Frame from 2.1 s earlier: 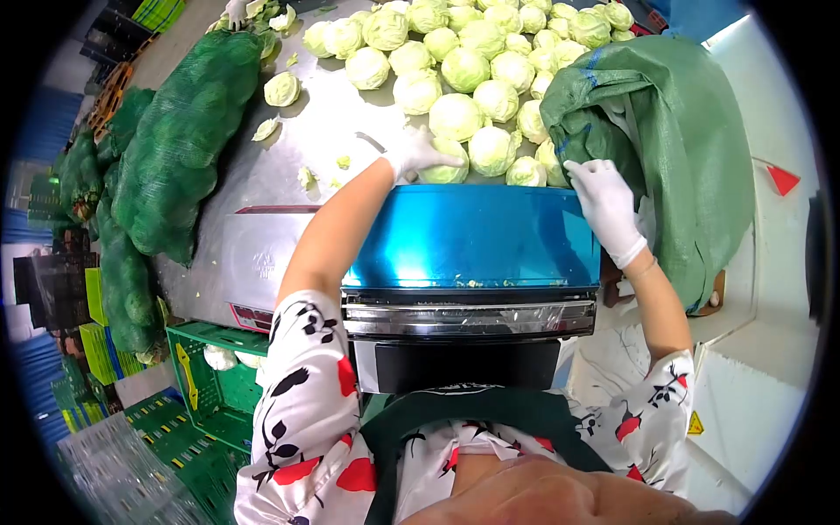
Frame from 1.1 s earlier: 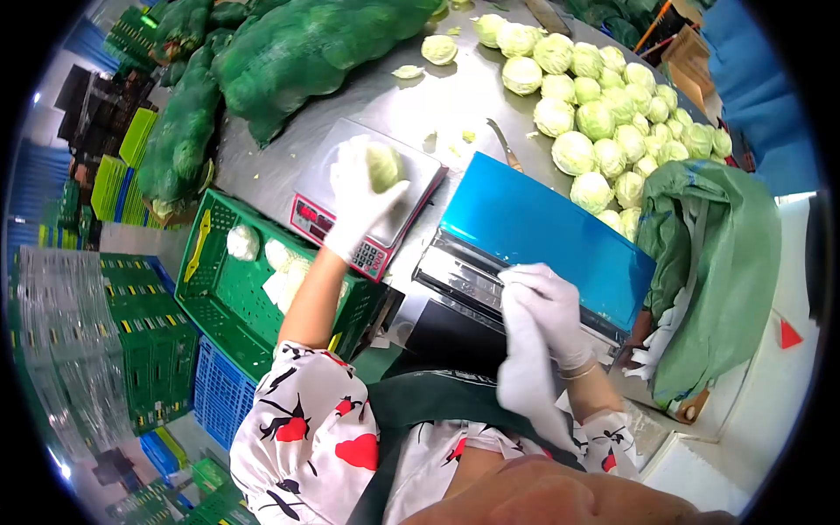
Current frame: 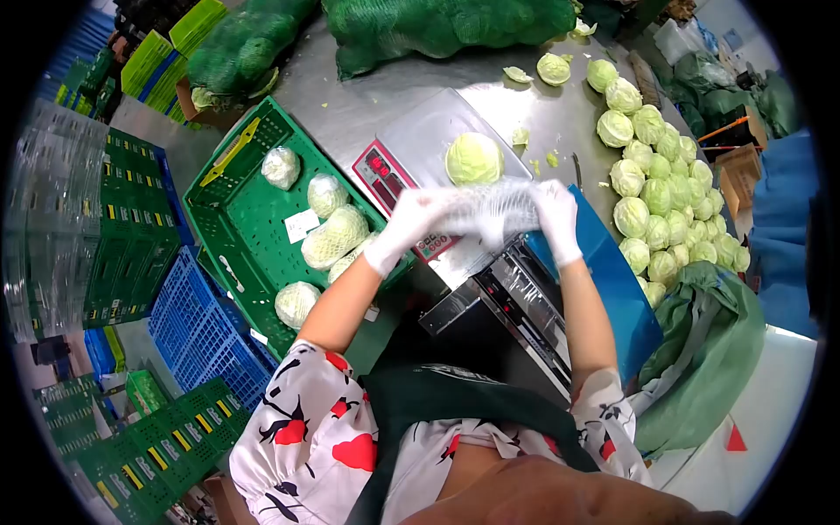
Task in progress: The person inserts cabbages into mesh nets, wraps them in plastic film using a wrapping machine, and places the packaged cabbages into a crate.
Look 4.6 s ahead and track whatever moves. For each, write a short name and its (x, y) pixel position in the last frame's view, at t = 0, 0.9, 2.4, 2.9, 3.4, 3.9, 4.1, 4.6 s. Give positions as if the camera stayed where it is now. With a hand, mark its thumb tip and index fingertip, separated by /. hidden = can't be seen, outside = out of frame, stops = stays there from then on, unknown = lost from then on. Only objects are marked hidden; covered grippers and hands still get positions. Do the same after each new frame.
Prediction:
pale green cabbage: (474, 161) (581, 252) (621, 304) (539, 395) (508, 378) (474, 394) (502, 412) (477, 394)
white foam mesh net: (488, 210) (576, 249) (620, 300) (538, 394) (507, 377) (474, 394) (502, 412) (477, 394)
clear plastic film: hidden hidden (620, 307) (542, 374) (511, 372) (477, 392) (504, 412) (478, 395)
left hand: (453, 199)/(464, 191) (573, 215)/(590, 216) (584, 310)/(632, 258) (546, 388)/(529, 373) (472, 369)/(486, 356) (458, 390)/(454, 388) (502, 389)/(509, 384) (493, 366)/(499, 369)
right hand: (534, 187)/(531, 195) (622, 257)/(604, 236) (606, 334)/(653, 298) (562, 405)/(544, 389) (526, 413)/(523, 410) (480, 403)/(476, 398) (498, 395)/(489, 386) (565, 387)/(571, 376)

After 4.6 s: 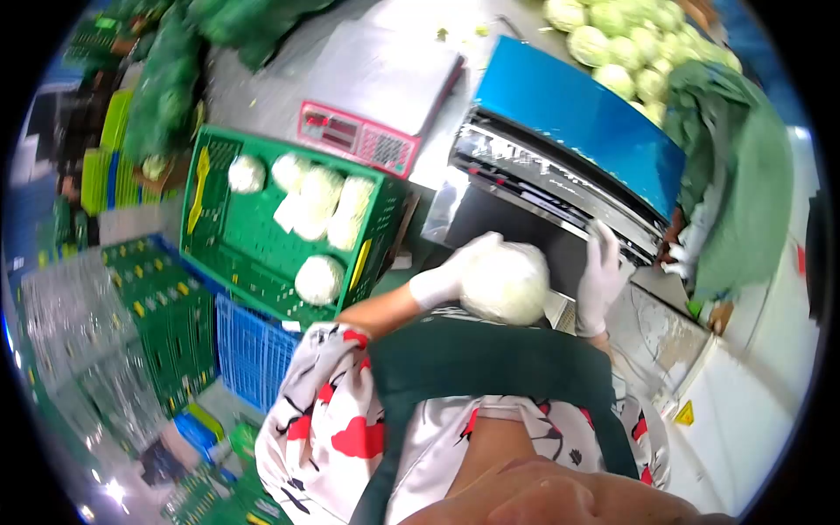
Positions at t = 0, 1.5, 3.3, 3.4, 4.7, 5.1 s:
pale green cabbage: (504, 282) (256, 208) stops
pale green cabbage: (588, 46) (600, 48) (630, 121) (630, 121) (610, 142) (608, 142)
white foam mesh net: (504, 282) (256, 209) stops
white foam mesh net: hidden hidden (593, 198) (584, 194) (607, 137) (610, 138)
clear plastic film: (504, 282) hidden hidden hidden hidden (569, 184)
left hand: (502, 243)/(516, 246) (597, 67)/(608, 34) (581, 148)/(599, 160) (583, 159)/(593, 160) (513, 84)/(508, 64) (510, 153)/(512, 132)
right hand: (595, 237)/(597, 223) (714, 191)/(708, 192) (656, 208)/(652, 209) (635, 196)/(643, 206) (639, 157)/(656, 148) (632, 216)/(637, 210)

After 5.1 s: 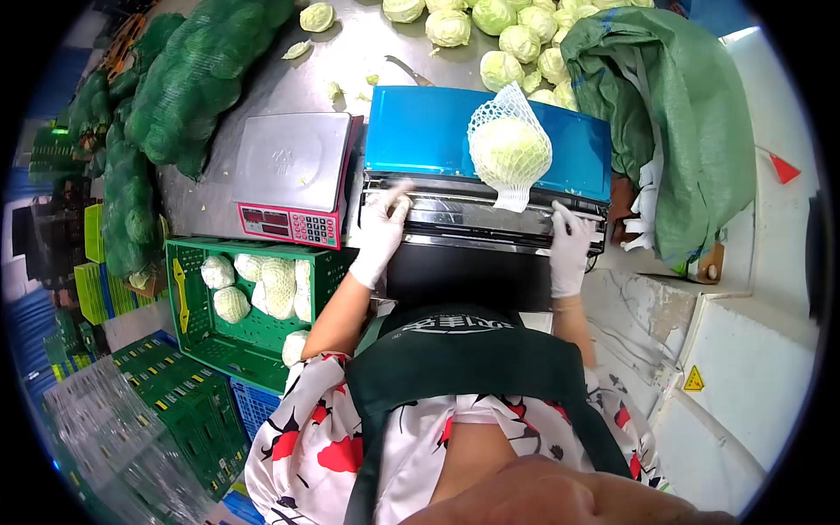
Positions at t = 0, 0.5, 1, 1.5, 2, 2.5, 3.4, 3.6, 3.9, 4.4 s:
pale green cabbage: (509, 152) (510, 143) (484, 298) (464, 287) (473, 315) (489, 315) (311, 310) (283, 307) (250, 304) (250, 304)
pale green cabbage: (501, 71) (501, 71) (501, 71) (501, 71) (501, 71) (501, 71) (501, 71) (501, 71) (503, 71) (451, 39)
white foam mesh net: (509, 147) (510, 136) (484, 298) (464, 287) (473, 315) (489, 315) (311, 310) (283, 307) (250, 304) (250, 304)
clear plastic film: (475, 214) (515, 141) (477, 269) (467, 280) (468, 313) (456, 327) hidden hidden hidden hidden
left hand: (407, 207)/(403, 186) (491, 183)/(473, 90) (472, 277)/(482, 275) (428, 313)/(435, 288) (446, 320)/(443, 322) (424, 255)/(424, 232) (236, 210)/(224, 204) (400, 75)/(393, 58) (518, 71)/(478, 57) (434, 32)/(436, 28)
right hand: (556, 218)/(561, 209) (546, 175)/(559, 101) (511, 275)/(496, 269) (509, 313)/(506, 300) (478, 321)/(477, 322) (448, 280)/(440, 271) (606, 196)/(602, 190) (641, 195)/(641, 185) (656, 177)/(658, 172) (663, 176)/(665, 155)

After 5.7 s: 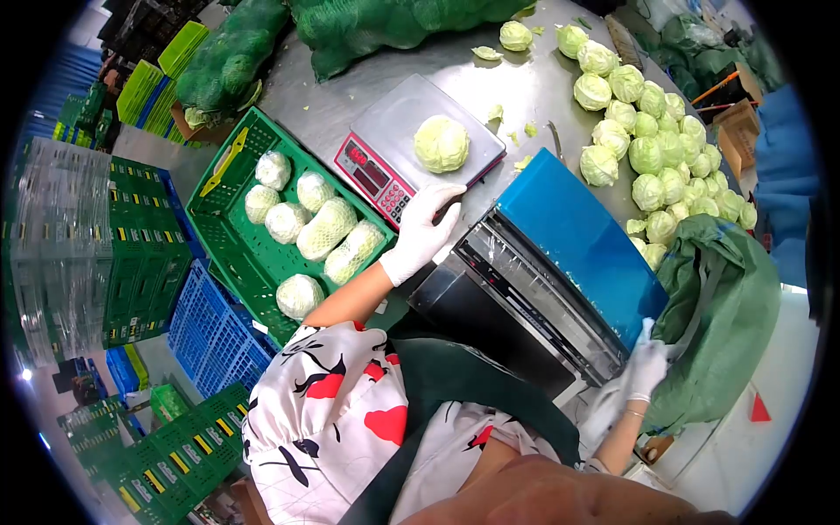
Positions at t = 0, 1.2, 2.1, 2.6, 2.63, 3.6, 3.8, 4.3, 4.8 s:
pale green cabbage: (441, 143) (441, 143) (439, 150) (465, 213) (469, 212) (593, 270) (593, 270) (595, 264) (511, 367)
white foam mesh net: (609, 400) (586, 268) (433, 153) (476, 200) (482, 203) (596, 267) (596, 267) (598, 259) (511, 367)
clear plastic film: hidden hidden hidden hidden hidden (545, 301) (558, 306) (599, 268) (525, 348)
left hand: (457, 209)/(461, 191) (487, 231)/(499, 221) (389, 156)/(405, 157) (451, 170)/(482, 168) (457, 171)/(489, 171) (503, 257)/(505, 221) (518, 265)/(527, 251) (572, 287)/(612, 229) (526, 356)/(517, 349)
right hand: (647, 344)/(655, 344) (515, 215)/(520, 195) (461, 117)/(469, 125) (511, 147)/(494, 150) (521, 154)/(501, 156) (599, 350)/(618, 350) (605, 351)/(605, 343) (592, 299)/(631, 255) (546, 370)/(526, 362)

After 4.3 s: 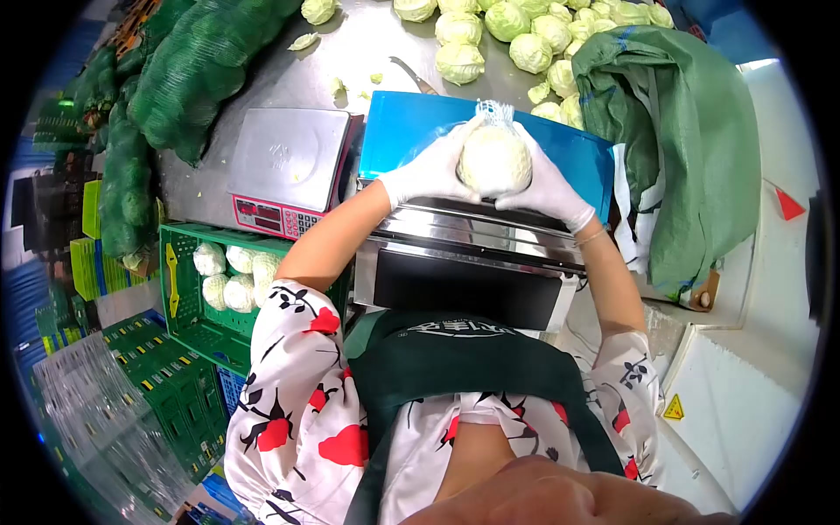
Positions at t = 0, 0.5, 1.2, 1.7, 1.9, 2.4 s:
pale green cabbage: (495, 160) (472, 310) (460, 312) (487, 336) (489, 325) (327, 330)
white foam mesh net: (495, 154) (472, 310) (460, 312) (486, 336) (489, 325) (327, 330)
clear plastic film: (491, 164) (464, 289) (457, 313) (476, 336) (478, 332) (308, 346)
left hand: (473, 202)/(478, 118) (460, 301)/(464, 292) (396, 296)/(407, 292) (439, 311)/(441, 299) (437, 314)/(443, 289) (271, 336)/(290, 318)
right hand: (506, 200)/(520, 128) (496, 302)/(481, 300) (527, 329)/(519, 334) (476, 313)/(478, 312) (464, 298)/(459, 299) (361, 286)/(357, 286)

